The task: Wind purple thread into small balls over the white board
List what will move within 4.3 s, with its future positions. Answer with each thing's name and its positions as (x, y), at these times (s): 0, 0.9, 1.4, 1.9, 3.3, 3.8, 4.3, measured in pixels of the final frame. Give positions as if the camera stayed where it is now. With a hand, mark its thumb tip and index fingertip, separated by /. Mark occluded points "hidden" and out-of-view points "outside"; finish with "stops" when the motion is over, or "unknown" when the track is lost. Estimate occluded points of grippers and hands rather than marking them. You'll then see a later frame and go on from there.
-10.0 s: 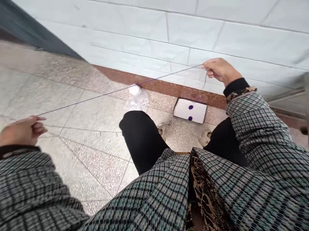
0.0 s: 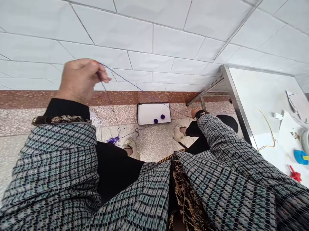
purple thread: (130, 83) (154, 86) (156, 101) (156, 94) (148, 95) (123, 77) (153, 93)
left hand: (98, 67)/(101, 71) (150, 93)/(145, 97) (135, 106)/(129, 107) (138, 98)/(137, 101) (147, 95)/(146, 101) unknown

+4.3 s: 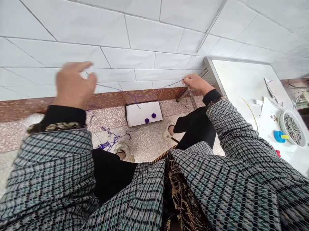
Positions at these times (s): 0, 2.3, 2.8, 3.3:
purple thread: (140, 92) (131, 102) (159, 82) (143, 99)
left hand: (95, 76)/(92, 63) (131, 93)/(132, 99) (147, 90)/(146, 95) (134, 102)/(127, 106)
right hand: (184, 81)/(184, 85) (167, 84)/(164, 83) (170, 74)/(173, 82) (187, 84)/(188, 83)

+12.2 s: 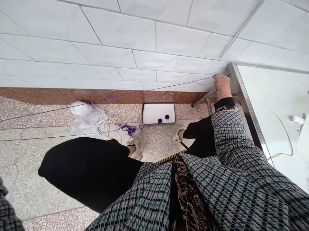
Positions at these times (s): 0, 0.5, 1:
purple thread: (126, 94) (129, 78) (154, 86)
right hand: (209, 68)/(211, 77) (197, 62)/(195, 67) (156, 77)/(158, 82)

